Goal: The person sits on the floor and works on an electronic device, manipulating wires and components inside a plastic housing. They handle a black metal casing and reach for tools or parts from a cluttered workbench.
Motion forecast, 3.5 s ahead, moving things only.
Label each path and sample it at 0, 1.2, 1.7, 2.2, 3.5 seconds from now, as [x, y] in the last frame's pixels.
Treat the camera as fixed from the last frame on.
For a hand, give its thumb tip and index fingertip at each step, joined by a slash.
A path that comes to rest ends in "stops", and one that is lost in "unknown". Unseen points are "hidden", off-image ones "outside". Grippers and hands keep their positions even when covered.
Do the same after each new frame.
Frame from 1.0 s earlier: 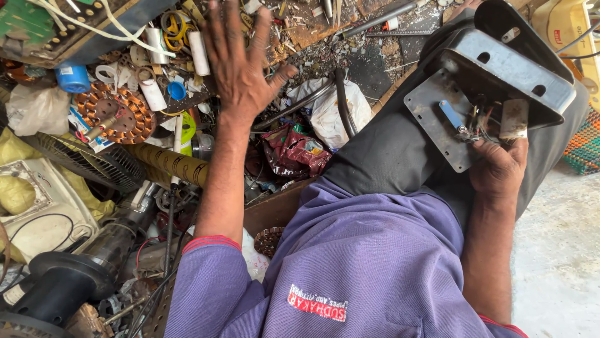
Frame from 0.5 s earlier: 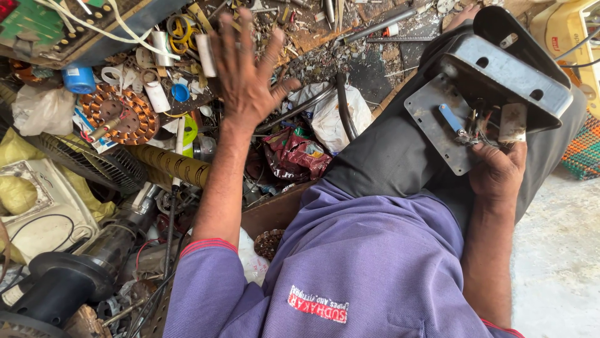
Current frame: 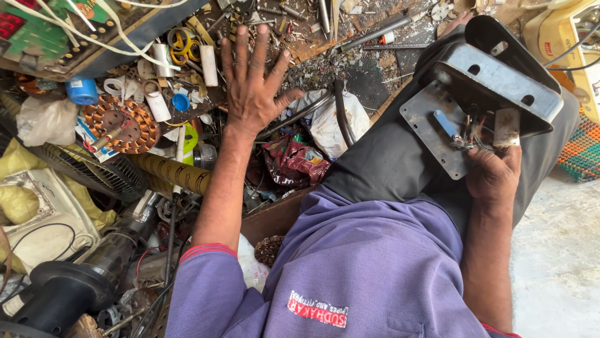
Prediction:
left hand: [296, 90]/[284, 42] outside [262, 40]/[266, 10] unknown

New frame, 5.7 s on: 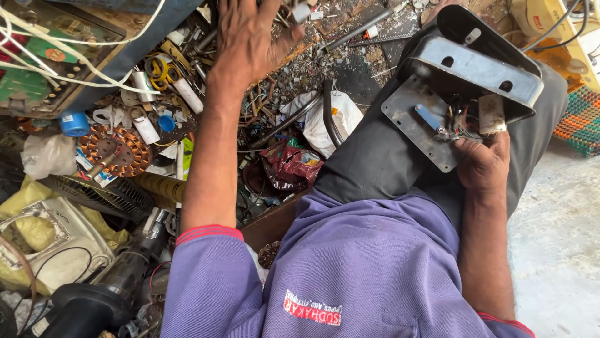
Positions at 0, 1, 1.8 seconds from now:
left hand: [296, 40]/outside [239, 59]/[184, 22] [354, 92]/[354, 77]

